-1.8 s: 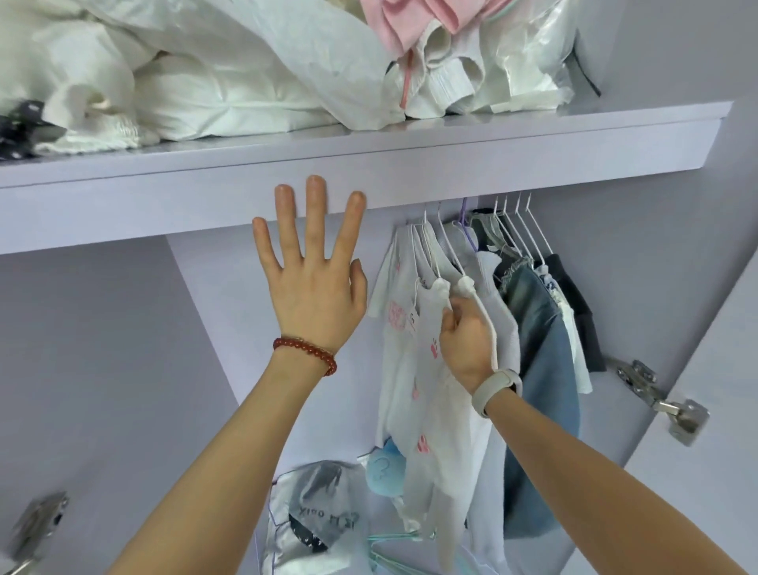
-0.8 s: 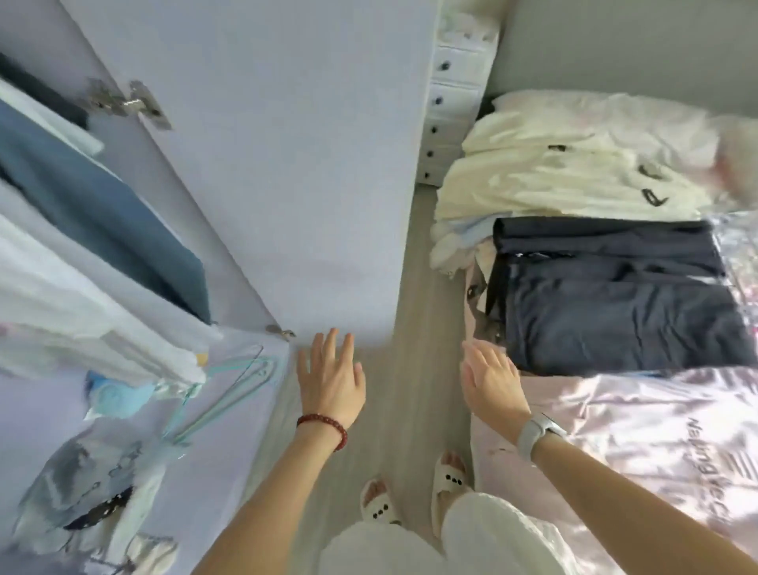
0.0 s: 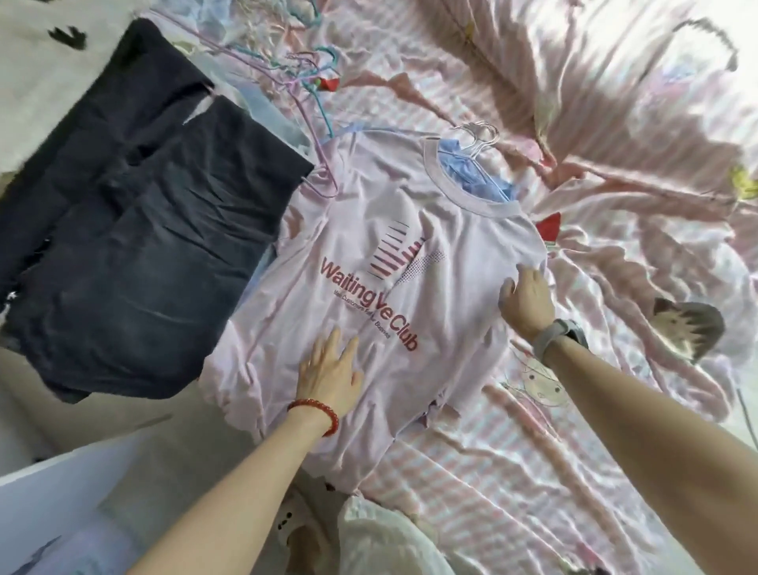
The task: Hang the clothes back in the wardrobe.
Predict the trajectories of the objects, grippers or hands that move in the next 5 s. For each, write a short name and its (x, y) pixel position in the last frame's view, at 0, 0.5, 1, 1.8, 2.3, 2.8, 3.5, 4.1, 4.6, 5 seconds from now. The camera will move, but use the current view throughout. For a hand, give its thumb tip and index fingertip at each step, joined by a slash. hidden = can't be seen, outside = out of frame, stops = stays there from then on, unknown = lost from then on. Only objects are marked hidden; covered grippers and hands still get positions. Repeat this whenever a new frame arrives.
pink printed T-shirt on a hanger: (373, 290) (370, 295) (375, 333) (355, 374) (177, 508) outside outside outside outside outside
left hand: (356, 362)/(355, 324) (369, 350)/(364, 318) (442, 246)/(448, 202) (240, 388)/(244, 396) outside unknown
right hand: (511, 280)/(519, 274) (518, 212)/(520, 226) (565, 360)/(568, 393) (408, 327)/(424, 317) outside/(55, 541) outside unknown

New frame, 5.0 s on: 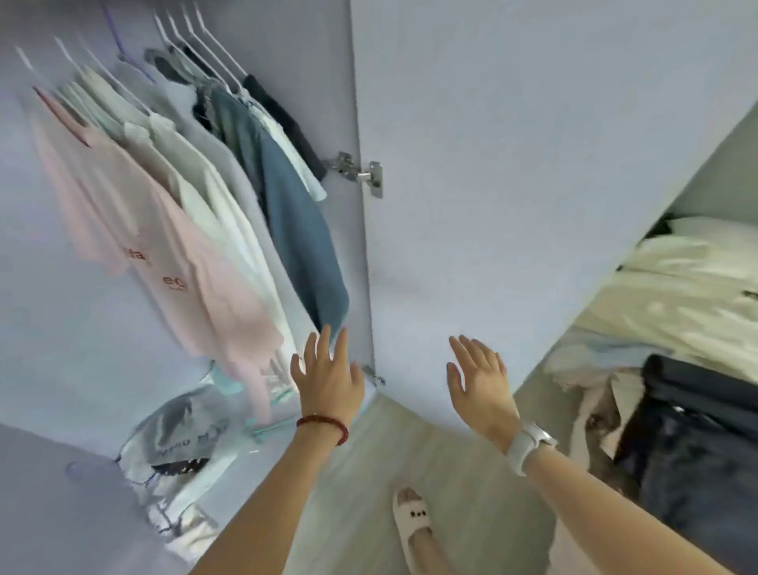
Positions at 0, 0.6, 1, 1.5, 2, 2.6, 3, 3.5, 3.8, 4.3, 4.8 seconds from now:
light blue collared shirt on a hanger: outside outside outside outside outside outside outside (550, 567) (393, 485) (184, 412) (117, 368)
left hand: (351, 360)/(341, 326) outside outside outside outside outside outside (493, 455)/(480, 463) (285, 407)/(284, 422) outside outside
right hand: (451, 362)/(452, 340) outside outside outside outside outside outside (714, 522)/(691, 521) (482, 435)/(479, 437) (227, 323)/(220, 316) (108, 192)/(114, 199)

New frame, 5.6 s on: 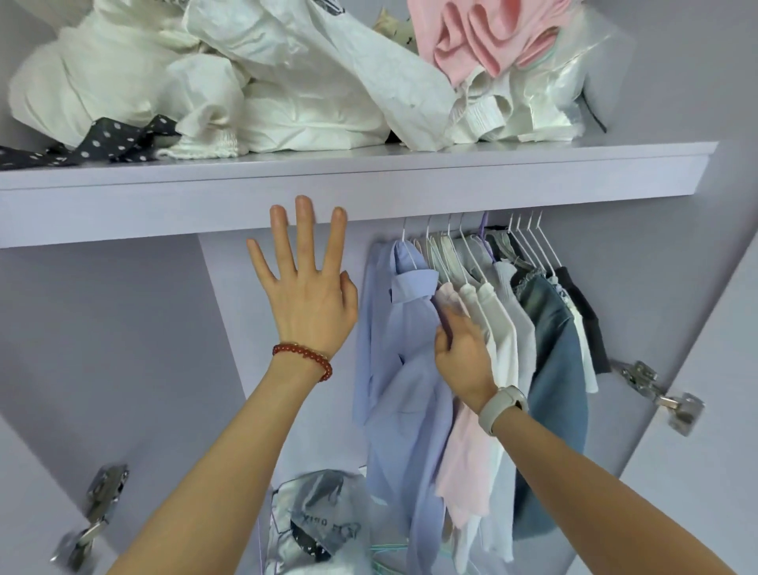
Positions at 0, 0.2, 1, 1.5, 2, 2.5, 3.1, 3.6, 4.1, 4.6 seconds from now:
light blue collared shirt on a hanger: (403, 391) (411, 312) stops
yellow plaid shirt on a hanger: hidden hidden hidden hidden hidden hidden hidden outside outside (448, 549)
left hand: (333, 274)/(333, 207) (371, 366)/(369, 311) unknown
right hand: (440, 327)/(440, 300) (466, 385)/(468, 358) unknown

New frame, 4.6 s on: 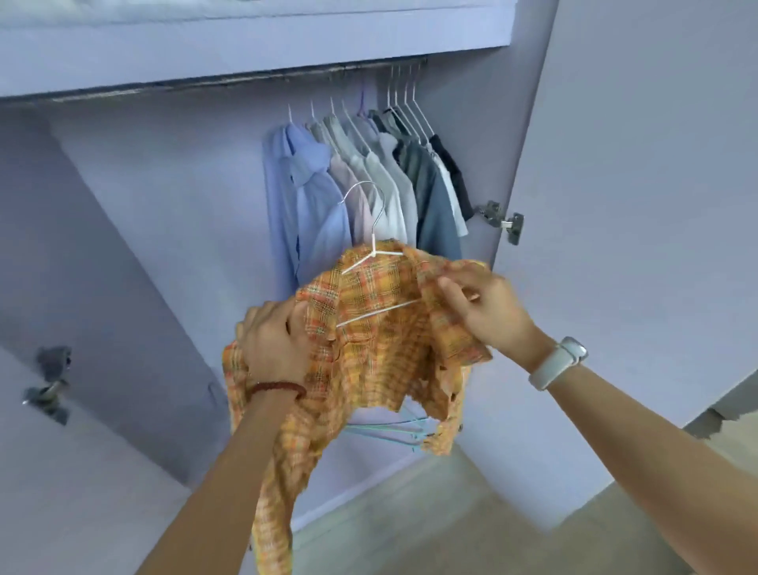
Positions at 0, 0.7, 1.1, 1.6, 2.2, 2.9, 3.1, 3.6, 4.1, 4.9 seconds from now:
yellow plaid shirt on a hanger: (361, 350) (359, 330) (348, 336) (330, 328) (296, 329) (272, 259) (277, 274) (321, 291) stops
left hand: (299, 301)/(301, 313) (292, 253)/(250, 238) (187, 250)/(198, 230) (245, 259)/(224, 242) (182, 227)/(184, 230) (190, 132)/(159, 56) (190, 135)/(162, 57) (319, 277)/(313, 247) (571, 435)/(585, 406) outside
right hand: (440, 276)/(433, 281) (401, 221)/(393, 229) (396, 243)/(389, 253) (367, 223)/(362, 235) (329, 224)/(337, 237) (298, 152)/(295, 150) (303, 176)/(298, 174) (385, 261)/(384, 240) (695, 550)/(703, 536) outside

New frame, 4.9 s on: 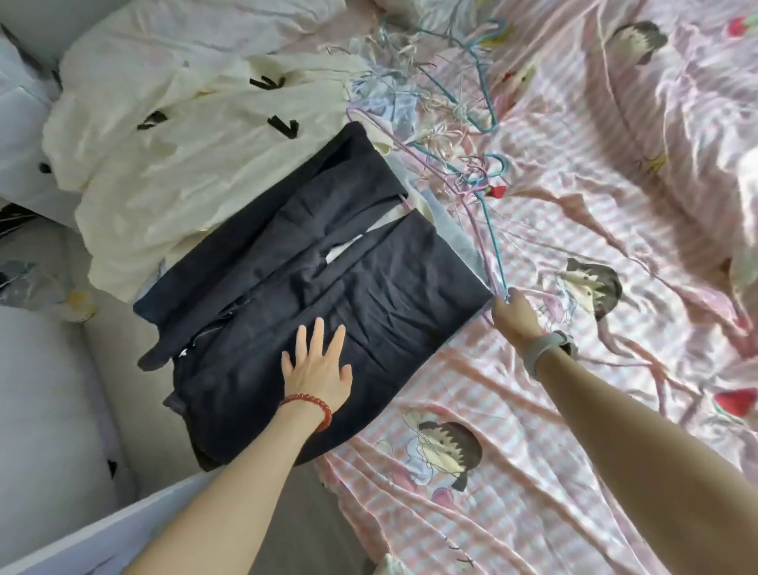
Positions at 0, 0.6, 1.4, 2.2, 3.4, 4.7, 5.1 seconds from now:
black trousers on a pink hanger: (320, 296) (336, 273) outside hidden hidden hidden hidden
left hand: (344, 359)/(339, 319) (334, 296)/(332, 267) outside unknown
right hand: (494, 299)/(492, 300) (511, 254)/(506, 275) (263, 211)/(291, 197) outside unknown

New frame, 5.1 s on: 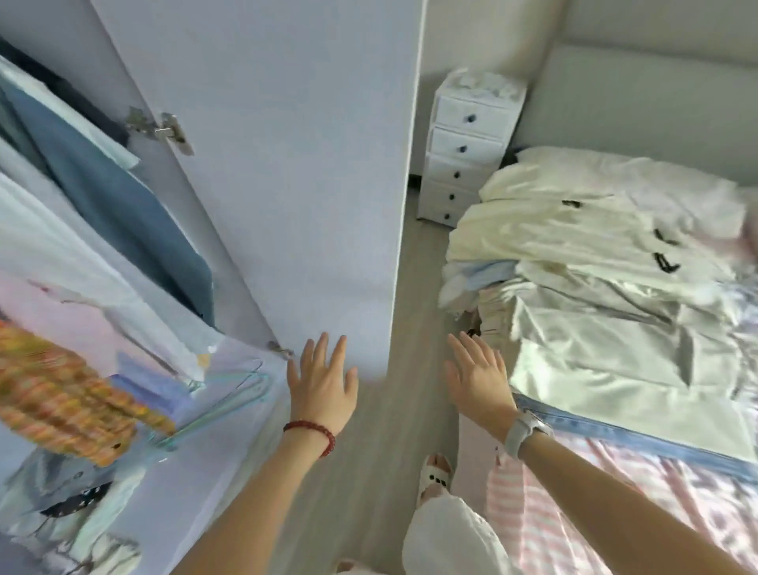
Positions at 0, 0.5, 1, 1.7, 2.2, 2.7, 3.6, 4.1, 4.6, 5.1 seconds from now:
beige trousers on a hanger: (622, 356) (622, 356) (605, 360) (642, 353) (688, 386) (664, 387) (657, 378) (646, 339) (564, 381) (467, 431)
left hand: (350, 363)/(342, 330) (566, 332)/(569, 312) (618, 386)/(627, 368) (621, 382)/(617, 375) (714, 345)/(727, 336) (719, 370)/(715, 372) (652, 368)/(647, 377) (576, 308)/(570, 299) (506, 242)/(507, 241) (351, 376)/(353, 376)
right hand: (450, 360)/(450, 332) (674, 405)/(680, 397) outside/(755, 454) outside outside outside outside outside outside (485, 277)/(473, 287)

